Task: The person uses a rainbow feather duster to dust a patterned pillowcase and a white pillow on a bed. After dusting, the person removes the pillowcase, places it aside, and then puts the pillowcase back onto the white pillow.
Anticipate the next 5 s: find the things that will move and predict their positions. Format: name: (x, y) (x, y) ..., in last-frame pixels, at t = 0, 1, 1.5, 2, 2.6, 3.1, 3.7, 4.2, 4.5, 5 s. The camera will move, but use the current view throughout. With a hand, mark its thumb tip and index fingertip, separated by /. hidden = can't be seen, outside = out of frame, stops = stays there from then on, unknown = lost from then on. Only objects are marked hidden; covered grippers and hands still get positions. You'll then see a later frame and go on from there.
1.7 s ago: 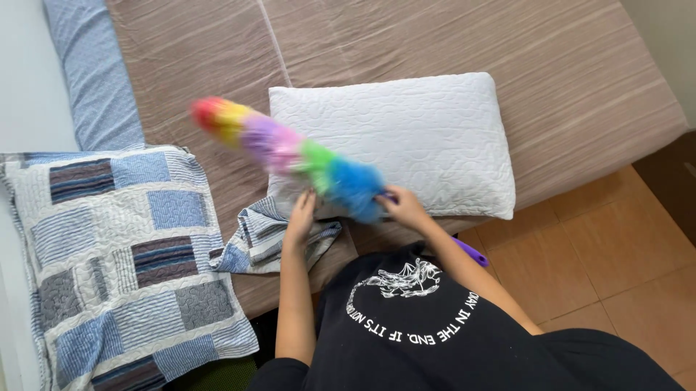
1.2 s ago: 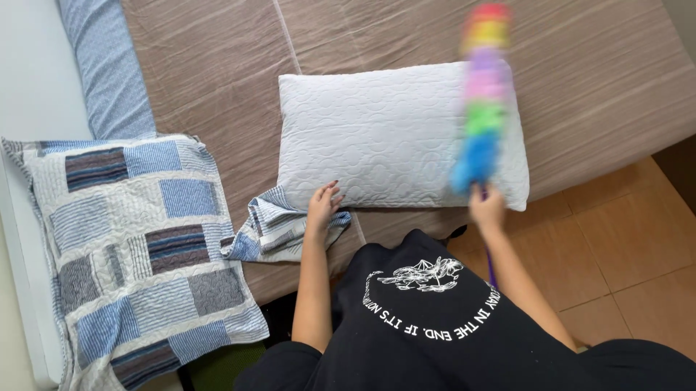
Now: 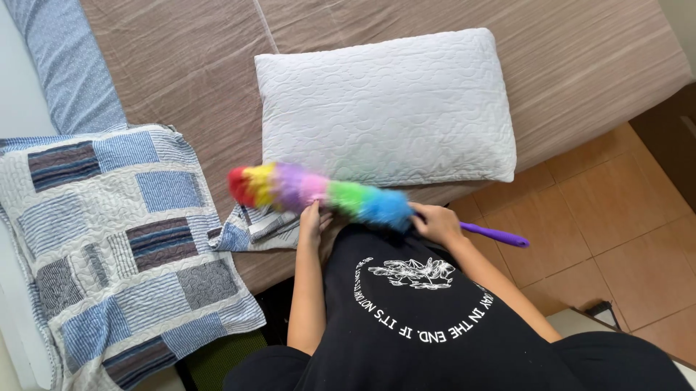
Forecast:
rainbow feather duster: (348, 199) (493, 192) (480, 145) (391, 192) (360, 212) (467, 168) (559, 152) (524, 175) (524, 166) (517, 157)
white quilted pillow: (386, 111) (355, 111) (342, 118) (389, 135) (402, 143) (390, 152) (394, 133) (430, 116) (450, 109) (442, 103)
left hand: (316, 199)/(322, 200) (261, 158)/(237, 170) (265, 168)/(262, 165) (313, 192)/(320, 191) (287, 196)/(298, 196) (292, 212)/(295, 217) (301, 215)/(297, 212) (324, 207)/(337, 229) (344, 207)/(350, 224) (342, 205)/(348, 224)
right hand: (411, 218)/(407, 204) (481, 247)/(479, 254) (477, 211)/(476, 216) (441, 240)/(438, 224) (420, 255)/(419, 243) (458, 232)/(458, 235) (527, 190)/(522, 200) (522, 153)/(511, 171) (527, 149)/(517, 161) (504, 146)/(494, 147)

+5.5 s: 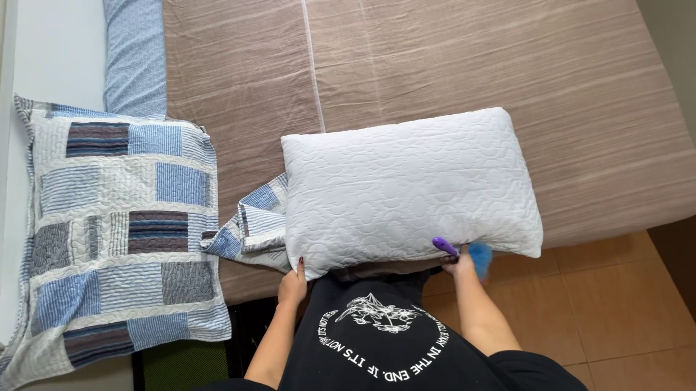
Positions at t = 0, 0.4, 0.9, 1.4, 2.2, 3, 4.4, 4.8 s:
rainbow feather duster: (476, 256) (491, 261) (680, 233) (597, 114) (361, 199) (375, 205) (527, 236) (441, 210)
white quilted pillow: (411, 191) (413, 195) (470, 211) (416, 208) (419, 159) (417, 162) (411, 152) (404, 155)
left hand: (301, 259)/(302, 275) (296, 251)/(304, 267) (292, 224)/(302, 228) (286, 166)/(302, 163) (308, 232)/(319, 244) (305, 235)/(308, 246) (379, 207)/(356, 204) (376, 205)/(364, 206)
right hand: (469, 239)/(456, 249) (475, 244)/(470, 240) (632, 220)/(639, 207) (559, 136)/(562, 132) (380, 258)/(381, 258) (406, 254)/(408, 253) (498, 272)/(496, 282) (436, 272)/(454, 262)

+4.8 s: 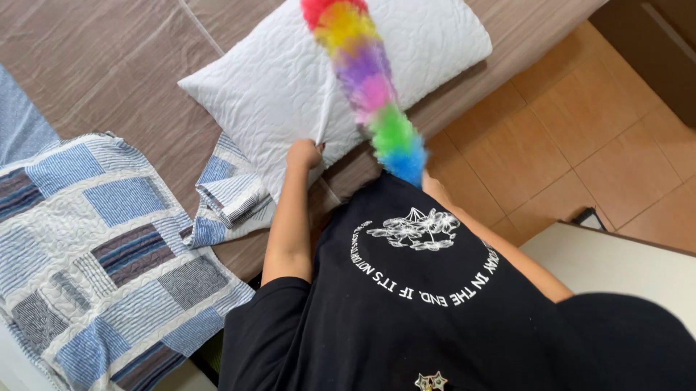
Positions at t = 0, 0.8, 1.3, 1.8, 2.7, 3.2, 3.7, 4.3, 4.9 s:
rainbow feather duster: (386, 122) (487, 87) (418, 116) (352, 141) (353, 167) (505, 55) (317, 201) (306, 174) (318, 194)
white quilted pillow: (326, 81) (318, 81) (324, 83) (338, 64) (336, 55) (332, 82) (329, 80) stops
left hand: (323, 146)/(312, 152) (324, 172)/(320, 180) (321, 172)/(320, 175) (323, 176)/(321, 182) (322, 176)/(323, 187) (331, 166)/(330, 173) (308, 207)/(314, 208) (332, 210)/(334, 213) (300, 212)/(310, 209)
right hand: (405, 184)/(419, 166) (479, 121)/(483, 129) (450, 154)/(454, 160) (401, 156)/(406, 157) (406, 165)/(408, 162) (488, 89)/(491, 93) (352, 195)/(338, 185) (345, 172)/(317, 160) (374, 192)/(345, 186)

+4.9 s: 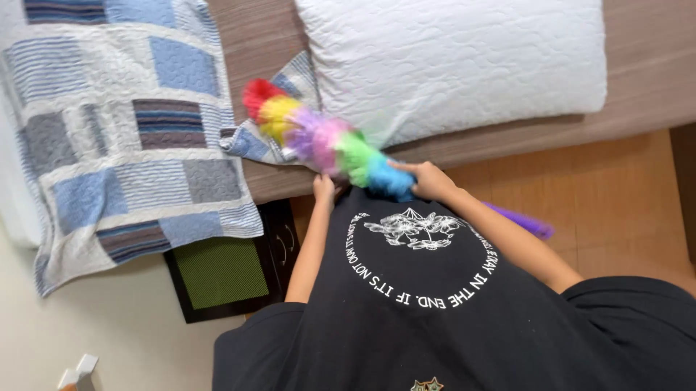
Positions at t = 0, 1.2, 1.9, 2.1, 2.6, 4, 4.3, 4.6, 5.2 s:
rainbow feather duster: (361, 161) (479, 141) (559, 175) (394, 164) (542, 144) outside (643, 9) (408, 38) (287, 117)
white quilted pillow: (451, 63) (419, 79) (421, 87) (438, 84) (419, 93) (447, 70) (436, 63) stops
left hand: (325, 166)/(334, 167) (325, 149)/(331, 171) (309, 157)/(321, 176) (320, 172)/(323, 194) (320, 175)/(299, 164) (395, 135)/(340, 103) (399, 127)/(342, 95) (395, 83)/(377, 76) (325, 121)/(322, 115)
right hand: (416, 185)/(391, 166) (452, 189)/(454, 190) (513, 193)/(506, 197) (429, 199)/(437, 203) (506, 180)/(501, 191) (648, 98)/(644, 116) (597, 66)/(595, 79) (457, 108)/(451, 97) (410, 158)/(409, 157)

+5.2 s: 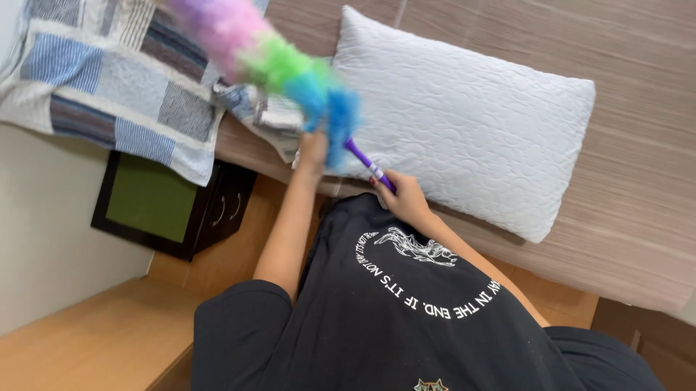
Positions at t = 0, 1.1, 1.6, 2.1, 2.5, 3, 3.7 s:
rainbow feather duster: (296, 81) (223, 35) stops
patchwork pillowcase: (266, 114) (266, 114) (277, 77) (252, 52) (188, 46) (295, 122) (324, 124)
left hand: (325, 109)/(326, 105) (267, 112)/(252, 84) (285, 115)/(252, 94) (274, 93)/(270, 93) (209, 85)/(207, 89) (321, 203)/(328, 181) (287, 185)/(313, 155)
right hand: (375, 182)/(376, 181) (356, 122)/(338, 137) (377, 139)/(354, 153) (380, 127)/(360, 144) (382, 119)/(360, 140) (337, 130)/(381, 103) (417, 146)/(430, 164)

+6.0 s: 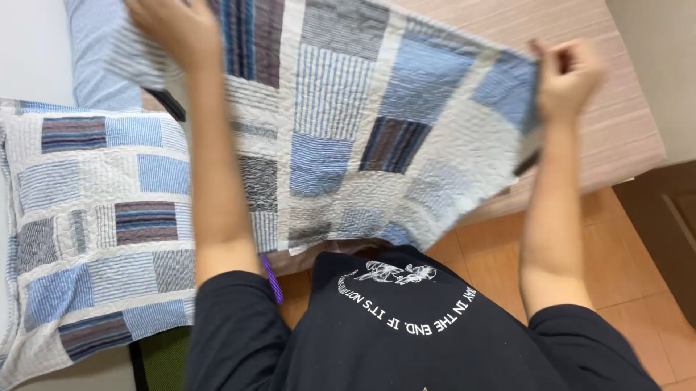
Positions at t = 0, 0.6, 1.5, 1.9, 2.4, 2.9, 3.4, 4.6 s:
patchwork pillowcase: (348, 125) (303, 144) (483, 150) (474, 164) (451, 149) (437, 126) (418, 160) (383, 153)
right hand: (544, 55)/(548, 64) (417, 167)/(416, 165) (561, 89)/(530, 79) (648, 95)/(622, 81) (688, 77)/(666, 61) (621, 76)/(611, 72) (538, 148)/(534, 148) (485, 167)/(478, 169)

